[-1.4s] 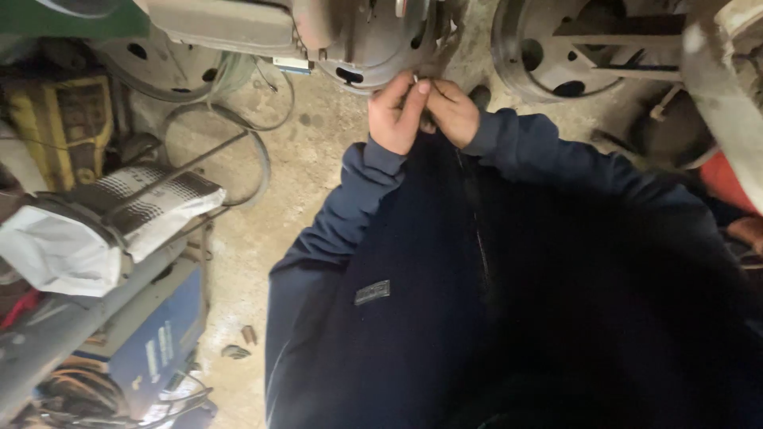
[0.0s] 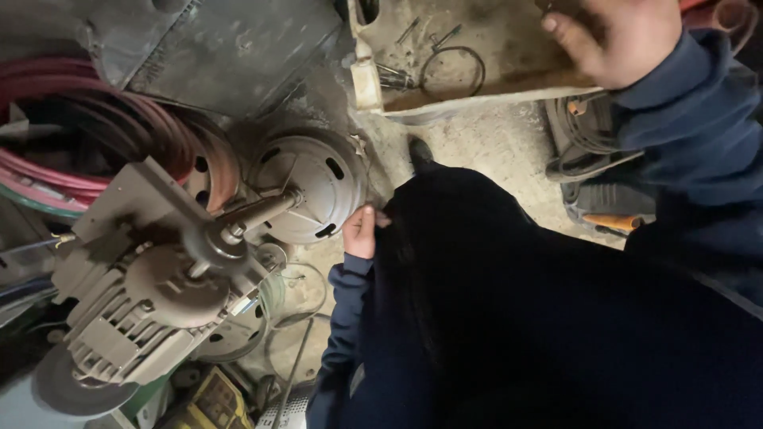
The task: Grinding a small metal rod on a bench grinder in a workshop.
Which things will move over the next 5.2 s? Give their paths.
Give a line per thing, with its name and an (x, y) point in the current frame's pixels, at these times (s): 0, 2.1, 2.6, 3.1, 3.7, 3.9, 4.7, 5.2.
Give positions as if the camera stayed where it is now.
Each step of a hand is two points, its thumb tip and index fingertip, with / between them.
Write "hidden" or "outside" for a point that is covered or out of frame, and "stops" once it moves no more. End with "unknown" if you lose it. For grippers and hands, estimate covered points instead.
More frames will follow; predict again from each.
small metal rod: hidden hidden hidden hidden (318, 207) (295, 214) (273, 228) (274, 223)
left hand: (368, 209)/(382, 217) (374, 213)/(382, 230) (376, 215)/(380, 213) (374, 211)/(382, 221) (326, 209)/(328, 195) (310, 215)/(311, 204) (309, 220)/(289, 207) (311, 220)/(288, 208)
right hand: (564, 26)/(568, 15) (501, 45)/(499, 22) unknown

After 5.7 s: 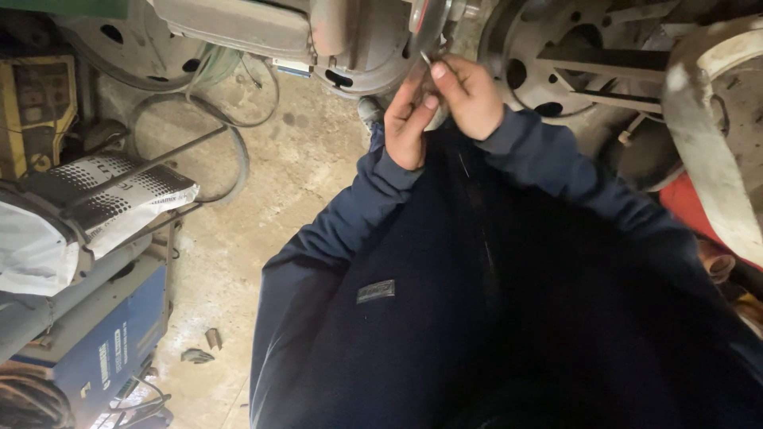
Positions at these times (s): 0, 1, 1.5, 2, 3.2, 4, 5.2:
small metal rod: (427, 60) (414, 64) (418, 73) (419, 55) (429, 50) (416, 59) (411, 45)
left hand: (433, 102)/(424, 60) (415, 95)/(416, 66) (407, 81)/(414, 77) (425, 100)/(425, 61) (425, 103)/(424, 59) (401, 76)/(395, 55) (408, 87)/(393, 50)
right hand: (435, 68)/(426, 83) (426, 72)/(428, 71) (428, 84)/(432, 68) (431, 63)/(439, 54) (443, 41)/(449, 71) (437, 54)/(439, 81) (443, 47)/(441, 54)

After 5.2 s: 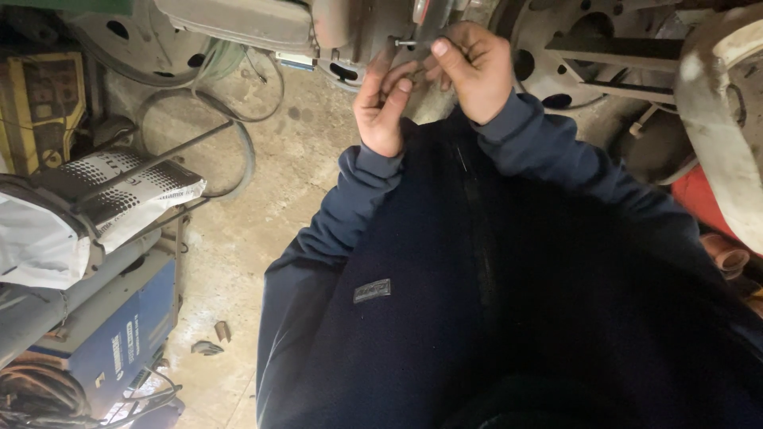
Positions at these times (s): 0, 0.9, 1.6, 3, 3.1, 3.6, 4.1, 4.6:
small metal rod: (408, 43) (410, 38) (410, 37) (425, 81) (428, 87) (416, 89) (403, 78) (408, 58)
left hand: (405, 85)/(389, 49) (414, 89)/(395, 49) (408, 89)/(389, 50) (408, 95)/(401, 84) (420, 103)/(413, 93) (423, 101)/(414, 96) (411, 88)/(419, 89) (420, 95)/(418, 59)
right hand: (439, 45)/(437, 51) (451, 27)/(441, 55) (453, 30)/(436, 54) (449, 53)/(451, 80) (439, 62)/(454, 75) (419, 102)/(433, 91) (419, 104)/(417, 77) (431, 72)/(421, 53)

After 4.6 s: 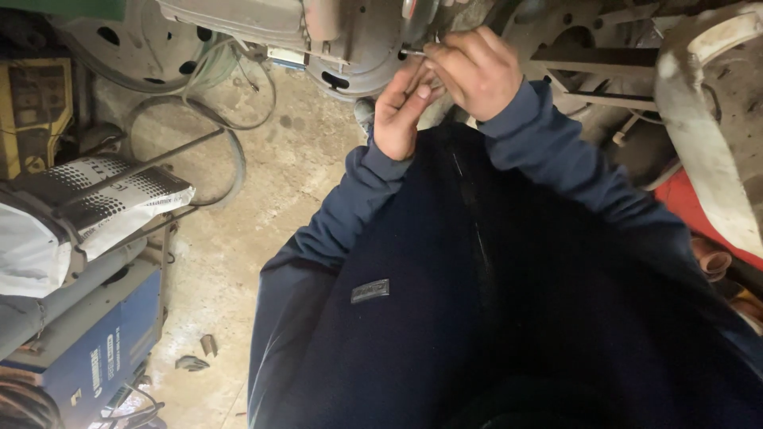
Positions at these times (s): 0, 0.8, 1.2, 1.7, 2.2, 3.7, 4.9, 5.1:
small metal rod: (415, 52) (423, 41) (428, 42) (427, 53) (423, 61) (435, 43) (418, 52) (418, 53)
left hand: (425, 91)/(424, 55) (436, 95)/(424, 45) (441, 97)/(427, 46) (426, 87)/(428, 58) (413, 68)/(426, 75) (432, 83)/(433, 47) (417, 63)/(425, 59) (419, 62)/(426, 62)
right hand: (437, 67)/(429, 47) (434, 45)/(439, 34) (440, 38)/(451, 38) (436, 38)/(453, 52) (433, 76)/(440, 58) (450, 34)/(443, 53) (417, 76)/(412, 68) (417, 75)/(413, 67)

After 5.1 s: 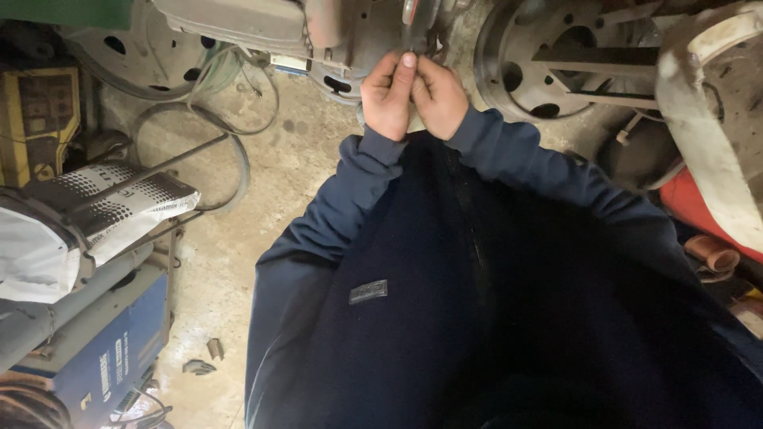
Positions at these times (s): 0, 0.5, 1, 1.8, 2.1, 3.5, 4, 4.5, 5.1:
small metal rod: (409, 50) (440, 98) (493, 157) (587, 207) (601, 218) hidden hidden hidden hidden
left hand: (410, 60)/(418, 59) (418, 90)/(435, 93) (483, 131)/(476, 146) (551, 193)/(553, 196) (567, 195)/(565, 202) (427, 135)/(421, 144) (425, 124)/(409, 150) (422, 137)/(420, 148) (467, 78)/(476, 73)
right hand: (408, 72)/(404, 65) (442, 108)/(440, 91) (517, 183)/(534, 175) (629, 239)/(647, 225) (644, 268)/(658, 251) unknown

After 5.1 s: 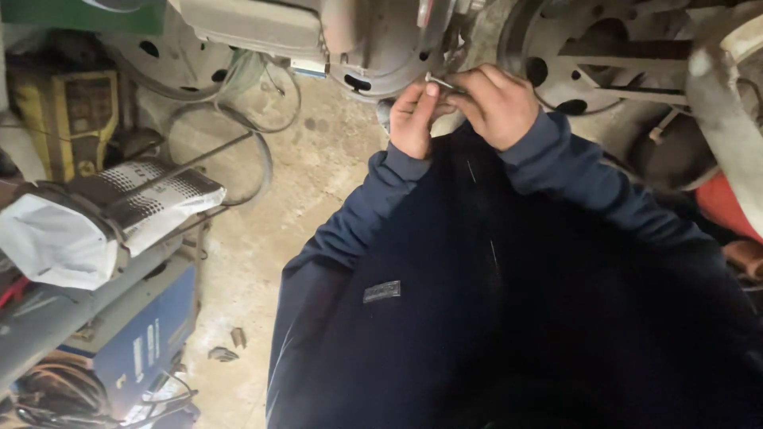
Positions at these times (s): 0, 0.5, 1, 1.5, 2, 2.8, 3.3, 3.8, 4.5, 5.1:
small metal rod: (440, 82) (428, 58) (429, 53) (433, 52) (427, 55) (419, 81) (414, 89) (418, 63) (425, 50) (428, 54)
left hand: (433, 89)/(444, 84) (436, 91)/(439, 63) (440, 93)/(437, 57) (442, 95)/(438, 57) (436, 92)/(424, 56) (418, 98)/(420, 81) (406, 101)/(403, 84) (393, 79)/(396, 69) (399, 59)/(398, 60) (401, 56)/(405, 61)
right hand: (454, 97)/(458, 80) (444, 67)/(446, 55) (443, 58)/(447, 49) (446, 48)/(450, 63) (441, 58)/(425, 73) (423, 85)/(427, 95) (431, 89)/(435, 81) (433, 64)/(436, 60) (443, 54)/(446, 56) (445, 58)/(449, 54)

